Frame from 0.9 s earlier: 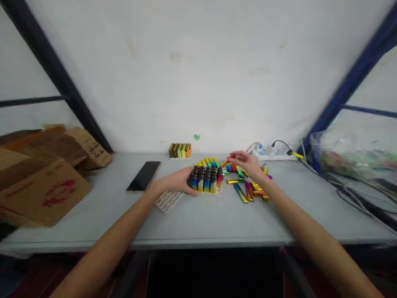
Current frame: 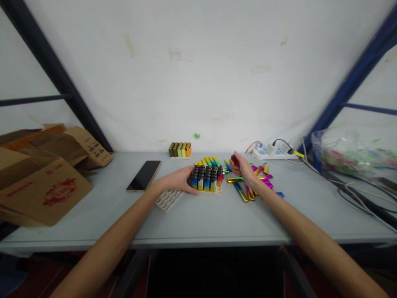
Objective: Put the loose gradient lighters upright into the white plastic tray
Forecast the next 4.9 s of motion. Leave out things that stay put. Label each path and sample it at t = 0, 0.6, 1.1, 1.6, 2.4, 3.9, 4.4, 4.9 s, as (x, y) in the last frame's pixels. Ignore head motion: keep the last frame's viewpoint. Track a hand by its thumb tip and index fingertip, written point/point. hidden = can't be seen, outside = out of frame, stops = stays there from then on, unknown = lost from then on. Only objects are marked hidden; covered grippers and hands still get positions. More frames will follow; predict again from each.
red gradient lighter: (234, 161) (235, 161) (226, 171) (221, 181) stops
blue gradient lighter: hidden hidden hidden hidden hidden (233, 168) (236, 162) (232, 160)
right hand: (232, 152)/(235, 166) (234, 150)/(231, 163) (226, 167)/(227, 165) (222, 181)/(224, 176) (221, 183)/(224, 179) (228, 173)/(223, 169) (239, 149)/(233, 159) (231, 153)/(227, 160)

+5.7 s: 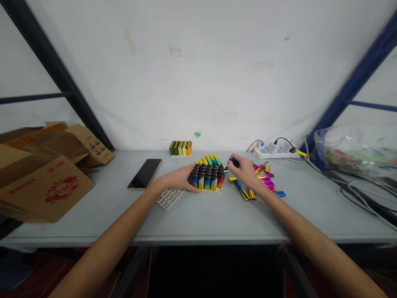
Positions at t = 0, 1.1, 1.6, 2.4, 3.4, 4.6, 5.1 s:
white tray full of lighters: (207, 178) (207, 178) (208, 178) (207, 177) (179, 161) (192, 160) (192, 159)
blue gradient lighter: (235, 163) (222, 180) (220, 182) (220, 183) (191, 164) (202, 162) (202, 161)
left hand: (200, 193)/(203, 170) (200, 193)/(203, 171) (199, 193)/(203, 170) (198, 190)/(197, 174) (171, 172)/(170, 155) (188, 171)/(184, 157) (176, 190)/(168, 178)
right hand: (228, 162)/(232, 167) (222, 183)/(224, 178) (221, 188)/(217, 170) (219, 194)/(213, 159) (189, 173)/(183, 146) (202, 173)/(197, 144) (225, 156)/(223, 140)

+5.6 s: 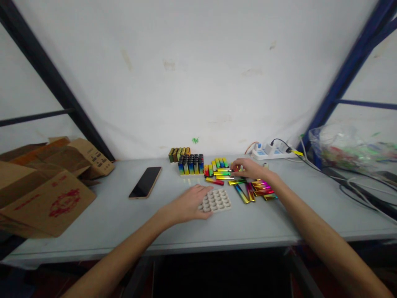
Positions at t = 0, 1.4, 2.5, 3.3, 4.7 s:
white plastic slotted tray: (214, 201) (218, 190) (219, 190) (224, 192) (217, 189)
green-gold gradient lighter: hidden (236, 162) (235, 169) (214, 178) (210, 181)
left hand: (210, 215)/(215, 190) (213, 202)/(211, 184) (212, 202)/(210, 184) (216, 204)/(212, 186) (208, 200)/(199, 189)
right hand: (231, 175)/(232, 172) (232, 161)/(230, 162) (229, 163)/(235, 173) (213, 177)/(218, 181) (232, 167)/(232, 165)

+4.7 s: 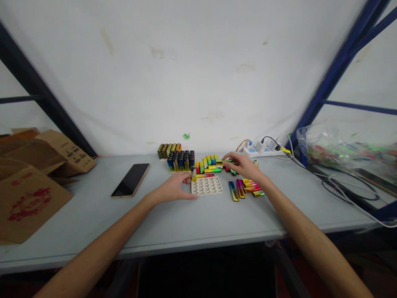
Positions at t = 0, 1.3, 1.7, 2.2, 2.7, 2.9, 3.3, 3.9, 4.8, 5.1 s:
white plastic slotted tray: (207, 186) (214, 189) stops
green-gold gradient lighter: (227, 165) (224, 165) (213, 175) (201, 180) (197, 180) stops
left hand: (197, 198)/(189, 186) (205, 200)/(196, 189) (206, 201)/(196, 189) (206, 201)/(198, 188) (207, 201)/(198, 188) (204, 200)/(194, 188) stops
right hand: (223, 164)/(223, 162) (217, 162)/(224, 171) (211, 168)/(217, 173) (203, 178)/(209, 180) (206, 175)/(213, 176) (223, 164)/(225, 166) (217, 173)/(214, 170) (221, 158)/(223, 160) (221, 158)/(225, 170) (219, 160)/(224, 171)

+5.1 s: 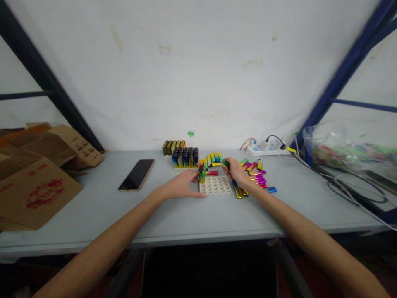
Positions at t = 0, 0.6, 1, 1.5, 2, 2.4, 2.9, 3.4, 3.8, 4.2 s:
green-gold gradient lighter: (226, 165) (219, 169) (208, 176) (204, 176) stops
green-gold gradient lighter: hidden hidden hidden hidden hidden (236, 166) (236, 154) (228, 157) (222, 163) (226, 165)
right hand: (224, 157)/(229, 169) (216, 163)/(215, 167) (209, 173)/(216, 178) (204, 179)/(207, 179) (225, 159)/(226, 161) (231, 164)/(232, 159) (233, 155)/(232, 152) (225, 157)/(230, 163) (218, 161)/(220, 166) (224, 155)/(227, 169)

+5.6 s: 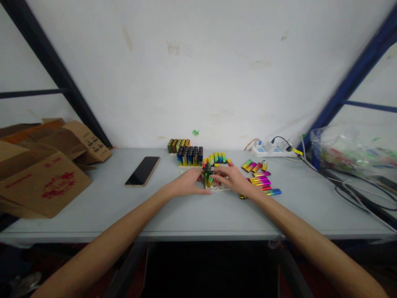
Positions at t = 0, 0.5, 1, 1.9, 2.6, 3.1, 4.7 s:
green-gold gradient lighter: hidden hidden (221, 167) (225, 162) (220, 161) (224, 162) (232, 162)
left hand: (212, 195)/(205, 181) (212, 194)/(205, 180) (211, 194)/(206, 181) (211, 186)/(203, 181) (208, 198)/(204, 181) (209, 195)/(202, 182) (209, 194)/(203, 181)
right hand: (211, 177)/(212, 178) (214, 170)/(219, 176) (220, 169)/(220, 167) (224, 164)/(222, 163) (220, 164)/(217, 167) (222, 162)/(227, 164) (230, 153)/(229, 166)

